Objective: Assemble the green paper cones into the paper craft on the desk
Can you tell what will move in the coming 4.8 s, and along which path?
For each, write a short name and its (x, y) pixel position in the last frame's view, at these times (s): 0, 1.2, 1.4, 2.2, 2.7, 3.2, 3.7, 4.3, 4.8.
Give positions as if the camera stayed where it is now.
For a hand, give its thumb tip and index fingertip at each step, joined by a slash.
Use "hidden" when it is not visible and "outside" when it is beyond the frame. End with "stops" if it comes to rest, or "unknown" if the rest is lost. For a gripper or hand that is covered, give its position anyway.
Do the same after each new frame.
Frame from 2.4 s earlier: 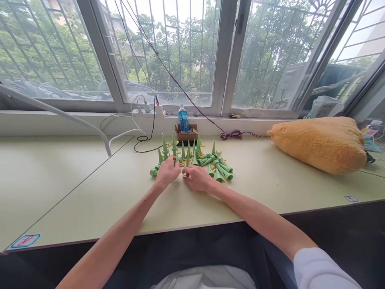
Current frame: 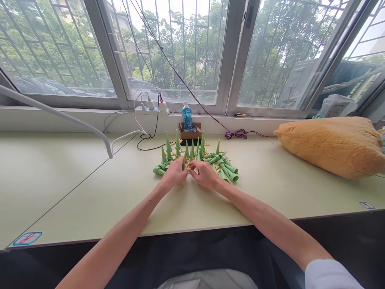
right hand: (191, 171)/(188, 168) (192, 173)/(189, 174) (193, 173)/(189, 174) (195, 172)/(193, 177) (197, 170)/(194, 172) (195, 174)/(193, 176) stops

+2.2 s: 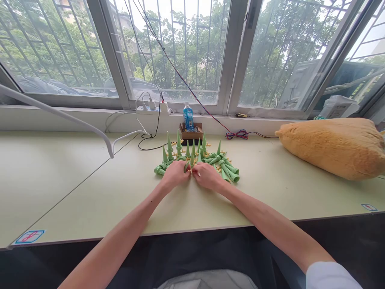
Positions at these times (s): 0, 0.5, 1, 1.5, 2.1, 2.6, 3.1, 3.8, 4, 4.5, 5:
small yellow paper strip: (191, 170) (192, 171) (191, 169) (190, 168) (190, 168) (189, 169) (189, 168) (189, 167) (189, 167) (190, 165) (194, 163)
left hand: (189, 172)/(190, 173) (186, 174)/(189, 173) (191, 167)/(191, 169) (189, 164)/(187, 166) (192, 163)/(181, 170) (191, 164)/(181, 169) (191, 164)/(181, 169) (191, 162)/(181, 169) (191, 162)/(181, 169) (192, 161)/(182, 169) (194, 157)/(184, 168)

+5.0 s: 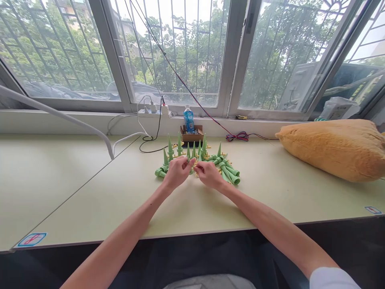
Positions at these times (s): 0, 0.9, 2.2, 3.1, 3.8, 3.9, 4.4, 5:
green paper cone: (189, 166) (193, 161) (195, 166) (196, 159) stops
small yellow paper strip: (195, 165) (198, 159) (199, 161) (200, 157) stops
left hand: (195, 159)/(185, 170) (185, 150)/(192, 164) (199, 168)/(198, 160) (193, 154)/(197, 172) (201, 164)/(198, 167) (202, 166)/(198, 166) (198, 166)/(198, 162) (198, 164)/(199, 158)
right hand: (196, 168)/(200, 174) (202, 157)/(199, 163) (201, 159)/(207, 168) (202, 156)/(202, 164) stops

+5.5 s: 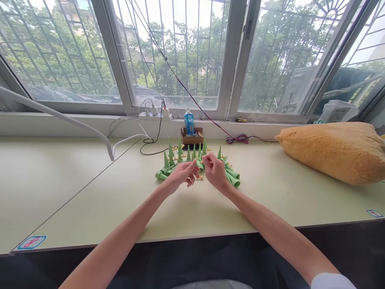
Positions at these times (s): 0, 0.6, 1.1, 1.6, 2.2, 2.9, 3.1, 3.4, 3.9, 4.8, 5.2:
left hand: (198, 160)/(199, 172) (201, 169)/(195, 164) (201, 167)/(196, 161) (195, 158)/(197, 177) (192, 157)/(201, 177) (196, 159)/(202, 170) (199, 162)/(202, 167) (202, 166)/(199, 166) (199, 168)/(201, 164) (197, 159)/(199, 175) (198, 160)/(198, 172)

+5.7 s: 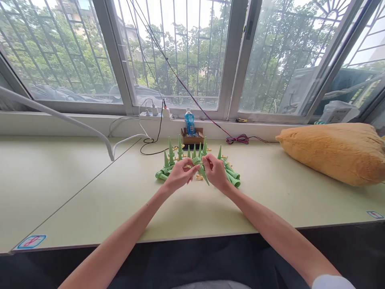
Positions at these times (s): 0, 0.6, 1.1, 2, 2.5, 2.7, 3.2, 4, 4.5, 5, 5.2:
green paper cone: (201, 169) (197, 164) (199, 159) (198, 163) (200, 163) (198, 160) (198, 161) (198, 164) (200, 167) (196, 163) (196, 162)
left hand: (201, 167)/(195, 169) (201, 168)/(197, 162) (201, 163)/(196, 162) (195, 159)/(202, 170) (201, 164)/(203, 169) (202, 167)/(204, 166) (201, 168)/(203, 161) (197, 159)/(200, 175) (202, 166)/(196, 171) (201, 169)/(198, 163) (203, 170)/(198, 164)

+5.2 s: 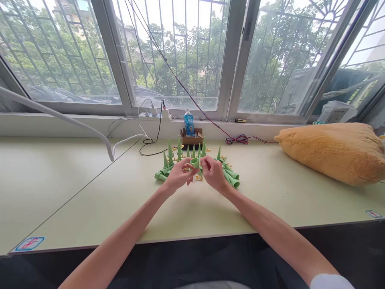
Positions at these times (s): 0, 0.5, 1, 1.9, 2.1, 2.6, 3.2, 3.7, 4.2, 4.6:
green paper cone: (195, 163) (194, 162) (196, 166) (198, 162) (198, 162) (197, 162) (197, 166) (199, 171) (196, 166) (196, 165)
left hand: (202, 170)/(197, 164) (193, 160)/(196, 174) (195, 161)/(199, 169) (198, 167)/(199, 161) (198, 167)/(198, 162) (201, 166)/(196, 171) (198, 163)/(199, 174) (201, 168)/(194, 169) (201, 170)/(196, 166) (202, 170)/(196, 163)

